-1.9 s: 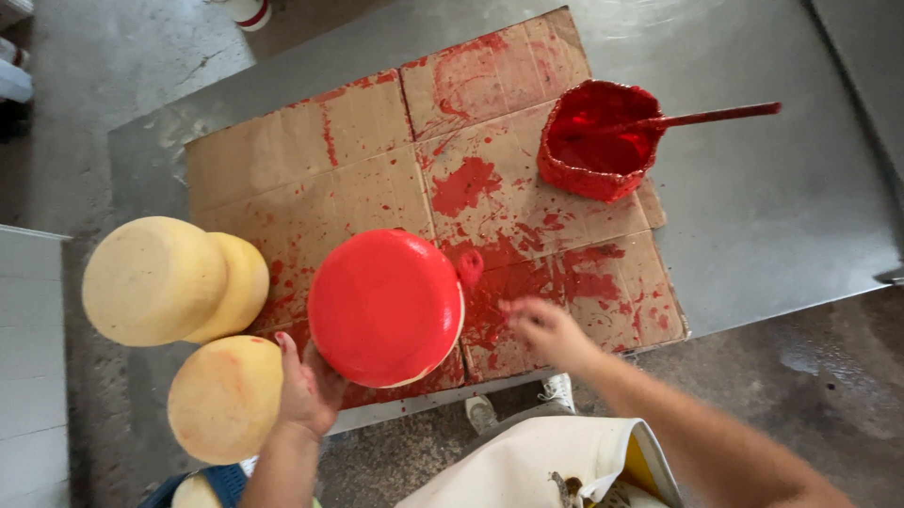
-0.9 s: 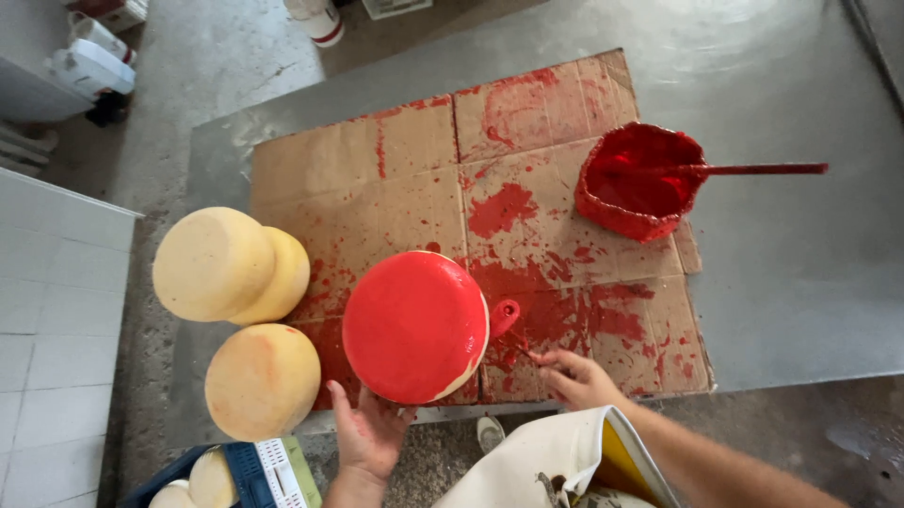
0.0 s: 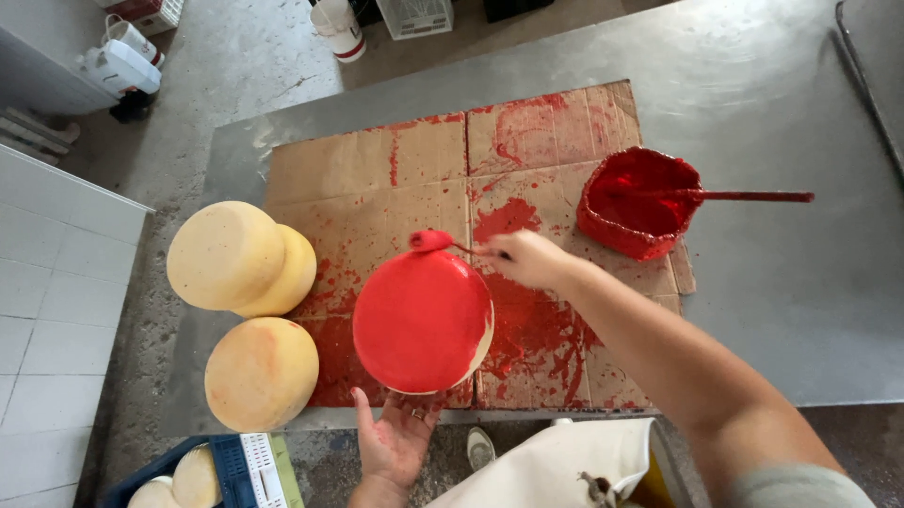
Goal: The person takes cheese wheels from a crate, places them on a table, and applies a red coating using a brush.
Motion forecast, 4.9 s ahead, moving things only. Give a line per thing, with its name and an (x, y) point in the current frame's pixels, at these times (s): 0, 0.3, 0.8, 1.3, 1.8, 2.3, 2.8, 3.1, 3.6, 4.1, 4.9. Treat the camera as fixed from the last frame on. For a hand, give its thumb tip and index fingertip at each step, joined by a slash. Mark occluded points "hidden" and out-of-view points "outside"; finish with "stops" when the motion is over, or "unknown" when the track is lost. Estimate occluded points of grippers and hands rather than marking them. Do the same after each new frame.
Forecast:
small red paint roller: (432, 241) (482, 276) (498, 291) (492, 280) (465, 259) (498, 336) (492, 302) (475, 272) (481, 276) (483, 287) (485, 295)
red-coated cheese wheel: (422, 320) (424, 320) (421, 323) (420, 321) (424, 330) (418, 329) (419, 332) (419, 330) (416, 330) (415, 332) (413, 338)
left hand: (353, 388)/(402, 384) (351, 385)/(399, 382) (354, 382)/(406, 373) (322, 343)/(370, 335) (326, 364)/(373, 355) (322, 366)/(372, 355) (318, 359)/(365, 357) (314, 330)/(363, 329) (320, 330)/(362, 328) (322, 351)/(363, 345) (335, 391)/(373, 375)
right hand: (488, 264)/(480, 258) (542, 307)/(526, 291) (536, 345)/(526, 328) (524, 342)/(517, 323) (514, 294)/(513, 292) (561, 355)/(551, 335) (533, 356)/(529, 336) (516, 331)/(509, 310) (512, 335)/(505, 315) (518, 342)/(512, 322) (523, 350)/(515, 326)

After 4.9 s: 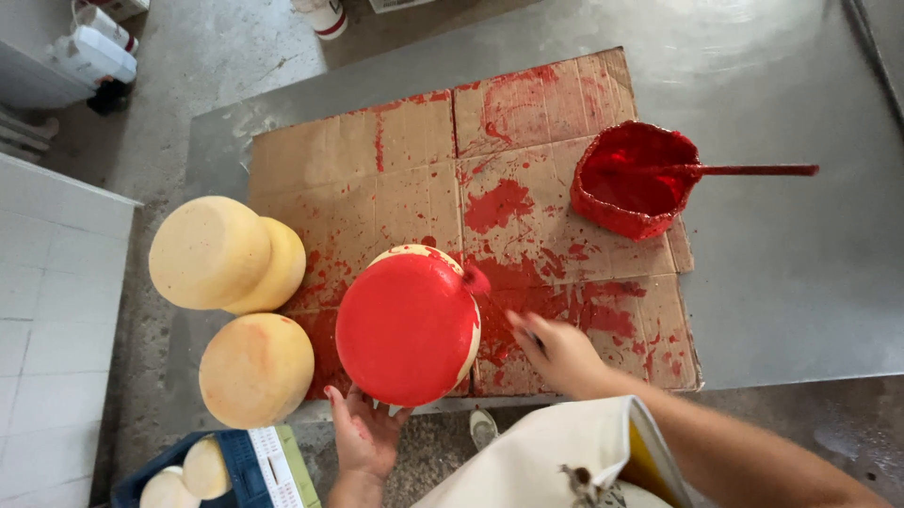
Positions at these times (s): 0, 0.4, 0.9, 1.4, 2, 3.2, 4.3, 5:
small red paint roller: (476, 281) (446, 256) (524, 295) (462, 267) (458, 259) (498, 327) (467, 274) (488, 362)
left hand: (328, 387)/(367, 367) (330, 384)/(367, 366) (330, 387)/(371, 364) (337, 387)/(373, 366) (362, 407)/(393, 382) (362, 405)/(390, 378) (307, 345)/(351, 338) (319, 284)/(364, 297)
right hand: (518, 336)/(508, 311) (500, 306)/(490, 288) (570, 367)/(569, 356) (511, 309)/(516, 307) (501, 300)/(505, 313) (530, 368)/(545, 390) (501, 327)/(520, 336) (518, 412)/(530, 428)

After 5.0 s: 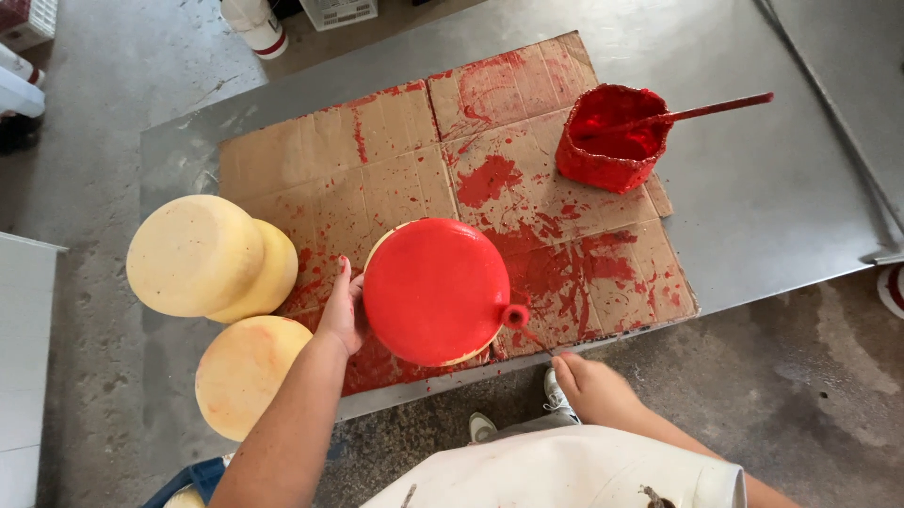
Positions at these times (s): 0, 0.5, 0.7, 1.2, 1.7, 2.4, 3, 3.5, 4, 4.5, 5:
small red paint roller: (516, 317) (475, 227) (512, 291) (513, 281) (506, 272) (486, 237) (514, 304) (514, 291) (515, 315) (510, 345) (488, 372)
left hand: (342, 257)/(386, 269) (326, 330)/(376, 317) (328, 343)/(375, 331) (347, 355)/(397, 340) (356, 364)/(408, 348) (377, 378)/(421, 361) (365, 369)/(413, 359) (363, 363)/(416, 357) (361, 362)/(413, 361) (359, 366)/(407, 359) (334, 386)/(379, 372)
right hand: (554, 358)/(566, 373) (509, 274)/(508, 302) (546, 329)/(559, 349) (548, 322)/(560, 335) (533, 313)/(540, 342) (518, 282)/(517, 297) (535, 360)/(551, 376) (523, 348)/(526, 364) (523, 368)/(520, 402) (530, 396)/(536, 429) (531, 397)/(538, 391)

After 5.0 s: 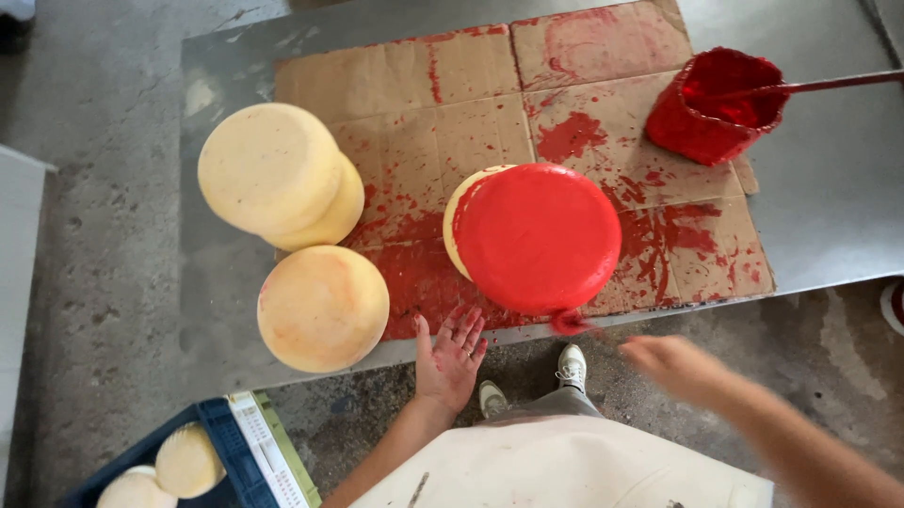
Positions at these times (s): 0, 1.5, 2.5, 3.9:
small red paint roller: (569, 322) (504, 313) (487, 298) (615, 271)
left hand: (417, 317)/(460, 310) (410, 343)/(452, 329) (417, 342)/(456, 331) (491, 336)/(522, 319)
right hand: (622, 348)/(619, 346) (570, 344)/(565, 363) (540, 337)/(550, 360) (682, 275)/(678, 278)

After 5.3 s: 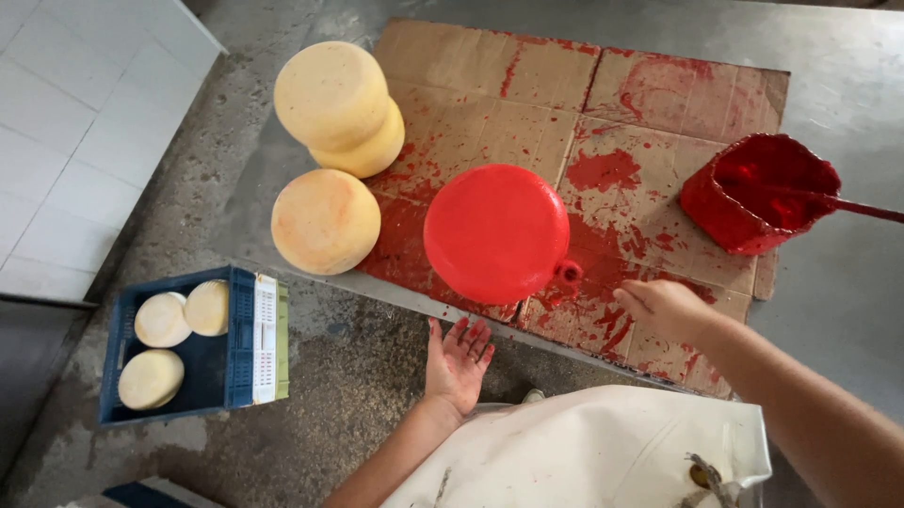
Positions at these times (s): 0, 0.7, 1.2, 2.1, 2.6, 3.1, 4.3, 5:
small red paint roller: (568, 275) (520, 306) (553, 297) (534, 303) (551, 290) (534, 298) (504, 306) (501, 317)
left hand: (430, 321)/(465, 321) (414, 336)/(439, 338) (403, 340)/(433, 338) (414, 330)/(442, 331) (418, 327)/(445, 329) (417, 324)/(443, 328) (296, 269)/(321, 278) (335, 260)/(358, 274)
right hand: (614, 298)/(622, 304) (563, 329)/(574, 325) (592, 331)/(599, 333) (580, 334)/(591, 325) (593, 321)/(597, 326) (576, 334)/(584, 320) (513, 362)/(517, 357) (504, 366)/(499, 386)

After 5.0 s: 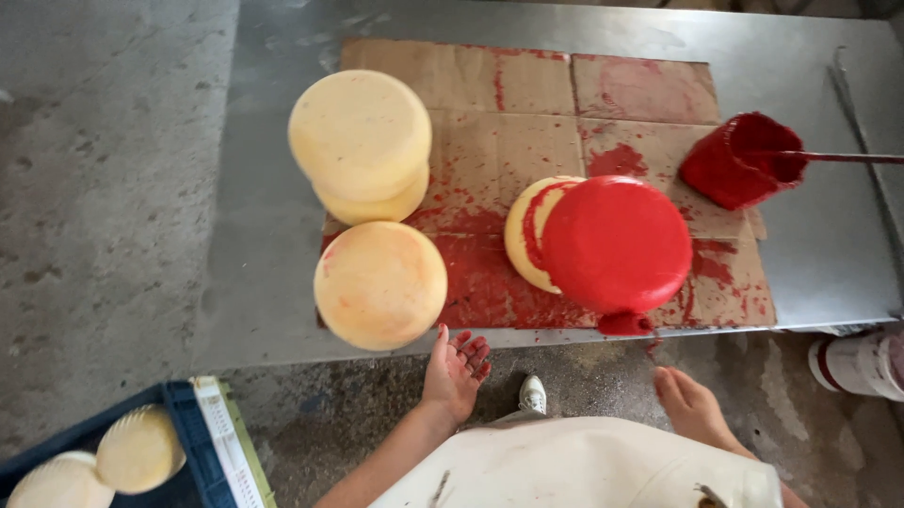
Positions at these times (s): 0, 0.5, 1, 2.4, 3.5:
small red paint roller: (624, 325) (689, 241) (659, 250) (625, 251) (676, 213)
red-coated cheese wheel: (616, 244) (616, 244) (616, 244) (603, 219) (600, 243)
left hand: (441, 327)/(468, 333) (551, 312)/(561, 306) (519, 279)/(536, 281) (532, 194)/(538, 217) (563, 298)/(581, 302)
right hand: (658, 370)/(657, 390) (700, 287)/(695, 307) (681, 292)/(685, 313) (660, 295)/(639, 307) (700, 247)/(696, 271)

